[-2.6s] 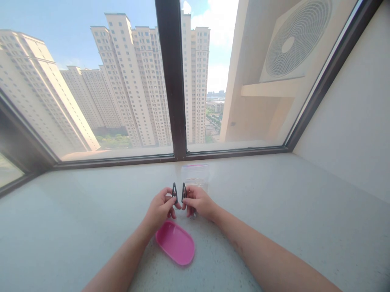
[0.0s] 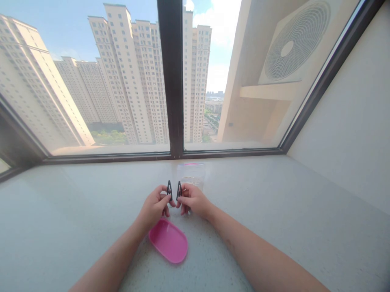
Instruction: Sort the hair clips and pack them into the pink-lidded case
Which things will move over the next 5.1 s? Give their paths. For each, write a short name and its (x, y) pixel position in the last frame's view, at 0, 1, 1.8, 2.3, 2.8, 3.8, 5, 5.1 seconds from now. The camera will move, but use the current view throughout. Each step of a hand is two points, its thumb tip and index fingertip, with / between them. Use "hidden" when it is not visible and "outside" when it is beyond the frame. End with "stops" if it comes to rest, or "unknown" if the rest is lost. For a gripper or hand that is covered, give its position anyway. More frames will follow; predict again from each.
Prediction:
left hand: (173, 195)/(172, 194) (173, 195)/(171, 193) (172, 194)/(171, 192) (172, 194)/(171, 190) (172, 194)/(170, 188) (172, 194)/(170, 180) stops
right hand: (177, 200)/(178, 196) (177, 199)/(177, 193) (178, 199)/(178, 193) (178, 200)/(176, 190) (181, 205)/(176, 189) (180, 202)/(177, 187) (177, 199)/(178, 190) (178, 199)/(178, 190)

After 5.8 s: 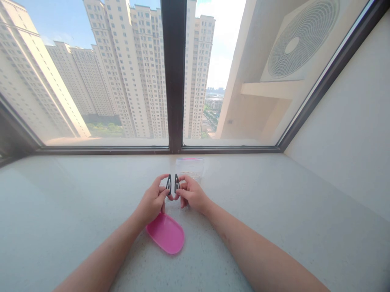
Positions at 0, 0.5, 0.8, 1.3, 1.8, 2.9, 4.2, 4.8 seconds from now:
black snap hair clip: (169, 185) (169, 185) (168, 185) (173, 186) (172, 186) (170, 189) (177, 187) (176, 190)
black snap hair clip: (177, 183) (176, 185) (173, 188) (174, 187) (173, 186) (171, 189) (179, 187) (178, 190)
left hand: (170, 189)/(170, 178) (171, 191)/(172, 188) (171, 191)/(173, 188) (174, 195)/(180, 193) (176, 194)/(180, 195) (165, 186)/(168, 186) (170, 189)/(177, 184) (176, 194)/(180, 187)
right hand: (176, 191)/(176, 184) (174, 193)/(176, 189) (172, 196)/(175, 194) (173, 191)/(174, 197) (172, 191)/(175, 195) (175, 194)/(174, 194) (185, 183)/(187, 186) (184, 186)/(186, 188)

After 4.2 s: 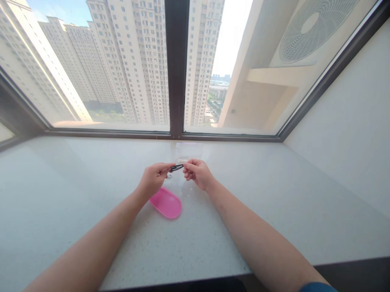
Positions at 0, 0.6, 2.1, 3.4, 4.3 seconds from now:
black snap hair clip: (176, 168) (175, 171) (176, 169) (184, 155) hidden
black snap hair clip: (177, 168) (176, 171) (176, 169) (185, 155) hidden
left hand: (169, 169)/(176, 165) (175, 174)/(178, 168) (172, 174)/(177, 171) (164, 170)/(166, 169) (158, 169)/(158, 171)
right hand: (184, 164)/(185, 167) (182, 167)/(184, 170) (183, 164)/(185, 168) (191, 160)/(189, 163) (180, 169)/(179, 173)

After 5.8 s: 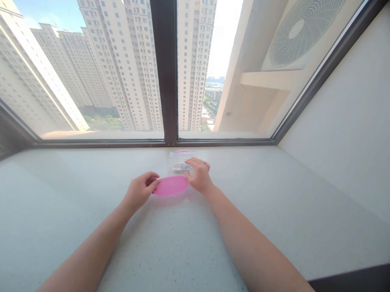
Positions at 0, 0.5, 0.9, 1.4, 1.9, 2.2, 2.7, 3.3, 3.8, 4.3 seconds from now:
pink oval tray: (171, 186) (171, 181) (170, 175) (182, 164) (188, 169) stops
left hand: (160, 180)/(160, 181) (159, 176)/(161, 176) (157, 173)/(159, 173) (170, 159)/(170, 160) (179, 161)/(178, 162) (179, 161)/(180, 163) (179, 162)/(179, 164) (165, 157)/(163, 154) (153, 183)/(153, 180) (152, 186)/(152, 187)
right hand: (188, 172)/(185, 163) (191, 173)/(195, 150) (191, 171)/(195, 153) (202, 162)/(205, 156) (199, 166)/(201, 161) (199, 167)/(199, 163) (199, 166)/(198, 162) (193, 167)/(198, 161) (186, 174)/(185, 170) (165, 190)/(162, 190)

